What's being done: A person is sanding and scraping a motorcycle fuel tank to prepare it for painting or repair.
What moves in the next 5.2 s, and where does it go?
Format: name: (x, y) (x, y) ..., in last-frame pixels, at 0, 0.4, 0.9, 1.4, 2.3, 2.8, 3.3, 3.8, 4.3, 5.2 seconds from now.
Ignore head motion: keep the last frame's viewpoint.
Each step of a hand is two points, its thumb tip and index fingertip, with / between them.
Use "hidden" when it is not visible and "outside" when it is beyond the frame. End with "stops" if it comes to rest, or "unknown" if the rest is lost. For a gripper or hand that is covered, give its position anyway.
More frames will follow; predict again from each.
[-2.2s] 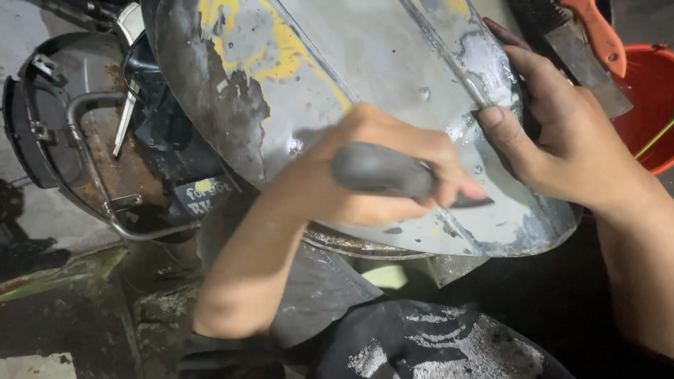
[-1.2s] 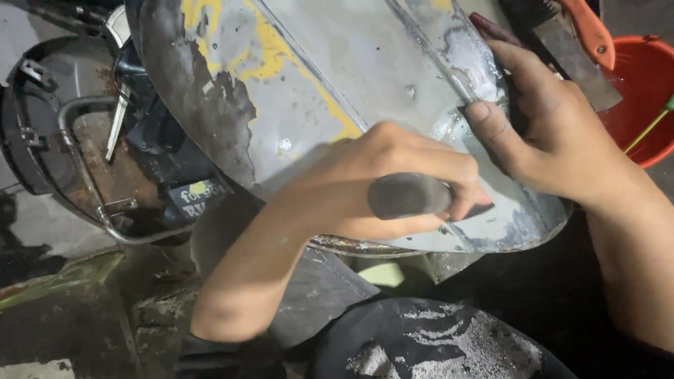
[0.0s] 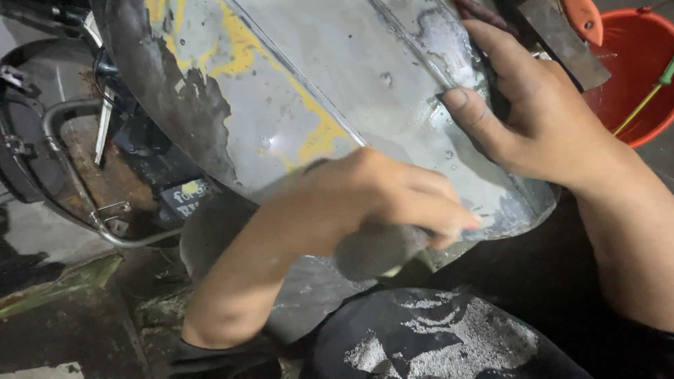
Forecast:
gray-handled scraper knife: (392, 247) (400, 253) (400, 253) (383, 225) (384, 232) (386, 235) (386, 237) (376, 217) (352, 194) (333, 151)
left hand: (459, 234)/(415, 243) (423, 235)/(427, 250) (450, 274)/(436, 256) (423, 244)/(461, 229) (444, 243)/(421, 241) (440, 248)/(411, 246) (423, 251)/(413, 245) (423, 228)/(405, 233) (401, 200)/(390, 215) (392, 170)/(386, 90)

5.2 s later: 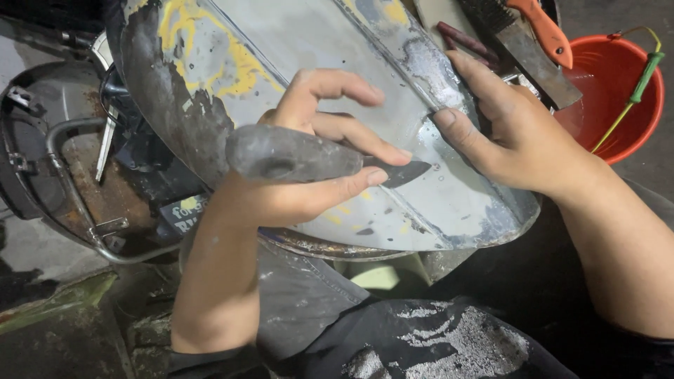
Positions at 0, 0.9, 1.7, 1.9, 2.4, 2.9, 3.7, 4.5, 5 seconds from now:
gray-handled scraper knife: (326, 161) (289, 84) (306, 87) (290, 81) (292, 82) (314, 94) (377, 151) (364, 155) (380, 169)
left hand: (381, 178)/(373, 107) (341, 101)/(310, 70) (358, 107)/(333, 81) (349, 103)/(312, 78) (350, 104)/(315, 80) (371, 120)/(342, 92) (412, 179)/(416, 162) (409, 179)/(408, 171) (424, 194)/(432, 186)

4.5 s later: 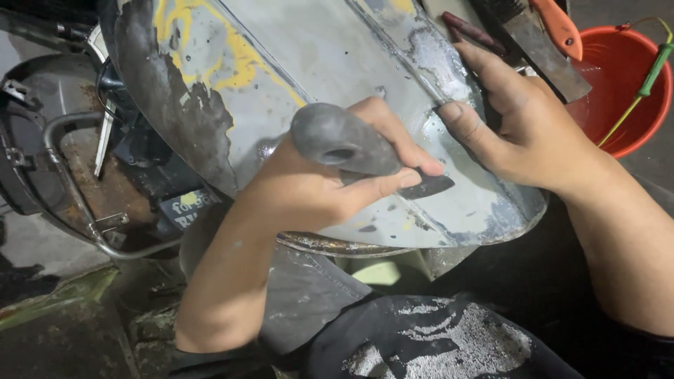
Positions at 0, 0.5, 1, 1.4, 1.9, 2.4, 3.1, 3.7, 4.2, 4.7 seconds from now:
gray-handled scraper knife: (369, 152) (385, 166) (398, 173) (404, 172) (403, 169) (412, 176) (420, 196) (405, 221) (382, 225) (389, 230)
left hand: (416, 177)/(415, 168) (431, 192)/(439, 184) (442, 202)/(451, 186) (440, 197)/(452, 189) (441, 193)/(449, 188) (447, 201)/(460, 190) (453, 216)/(460, 208) (438, 230)/(436, 228) (418, 232)/(428, 218) (427, 222)/(384, 246)

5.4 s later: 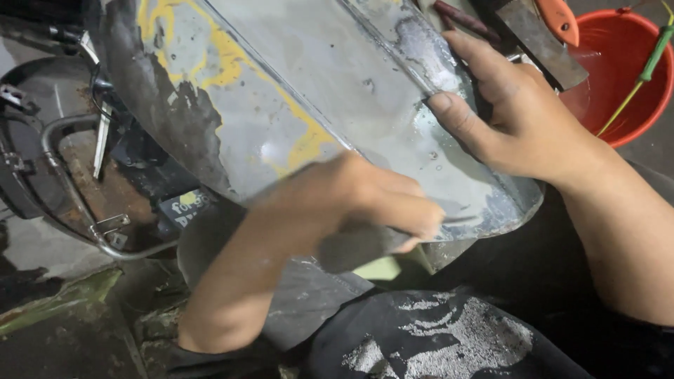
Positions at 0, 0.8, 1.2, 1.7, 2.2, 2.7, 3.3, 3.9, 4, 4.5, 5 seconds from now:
gray-handled scraper knife: (381, 240) (364, 232) (382, 246) (382, 239) (390, 259) (369, 211) (313, 120) (353, 122) (346, 119) (349, 123) (371, 140)
left hand: (404, 235)/(384, 246) (404, 215)/(372, 230) (384, 235)/(382, 242) (373, 221)/(383, 238) (391, 233)/(402, 246) (407, 213)/(393, 233) (369, 126)/(379, 110) (394, 137)/(394, 124) (391, 135)/(383, 107) (397, 136)/(410, 133) (419, 152)/(428, 150)
right hand: (435, 104)/(444, 36) (438, 104)/(444, 37) (435, 102)/(444, 36) (437, 102)/(447, 37) (434, 100)/(442, 35) (444, 97)/(444, 38) (462, 83)/(439, 54) (455, 89)/(439, 70) (454, 87)/(444, 76) (454, 87)/(443, 75) (463, 84)/(440, 64)

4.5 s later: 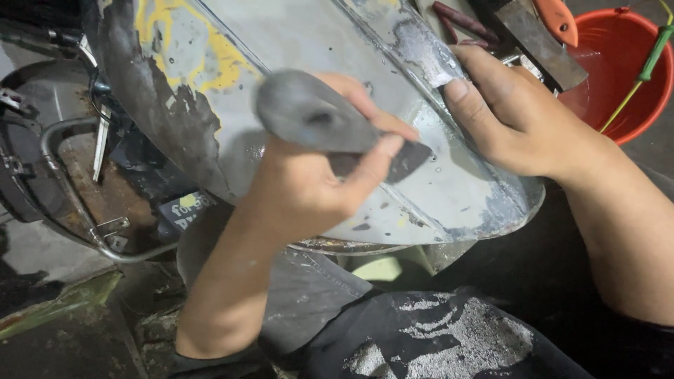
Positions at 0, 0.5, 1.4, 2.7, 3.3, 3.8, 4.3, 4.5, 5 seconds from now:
gray-handled scraper knife: (345, 126) (368, 143) (460, 242) (442, 220) (455, 241) (450, 255) (452, 261) (400, 189) (386, 211)
left hand: (393, 139)/(406, 135) (416, 155)/(425, 152) (442, 231)/(475, 213) (465, 222)/(474, 185) (469, 222)/(490, 214) (470, 226)/(486, 227) (478, 236)/(489, 231) (428, 202)/(433, 172) (410, 206)/(435, 204)
right hand: (451, 89)/(440, 76) (460, 85)/(437, 66) (456, 87)/(438, 61) (455, 85)/(432, 67) stops

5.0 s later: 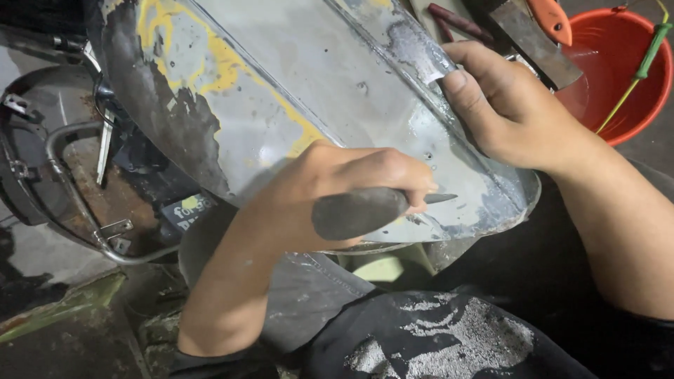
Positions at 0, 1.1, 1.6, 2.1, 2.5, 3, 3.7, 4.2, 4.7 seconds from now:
gray-handled scraper knife: (379, 207) (290, 124) (266, 94) (258, 72) (254, 90) (290, 108) (253, 106) (251, 110) (276, 125)
left hand: (402, 201)/(428, 200) (352, 156)/(316, 107) (334, 131)/(287, 82) (317, 83)/(275, 56) (323, 99)/(280, 86) (353, 120)/(327, 108) (322, 113)/(286, 102) (318, 113)/(278, 103) (344, 134)/(315, 117)
right hand: (450, 82)/(426, 66) (449, 85)/(431, 68) (449, 85)/(433, 76) (450, 85)/(431, 72) (453, 85)/(440, 84) (449, 83)/(457, 89) stops

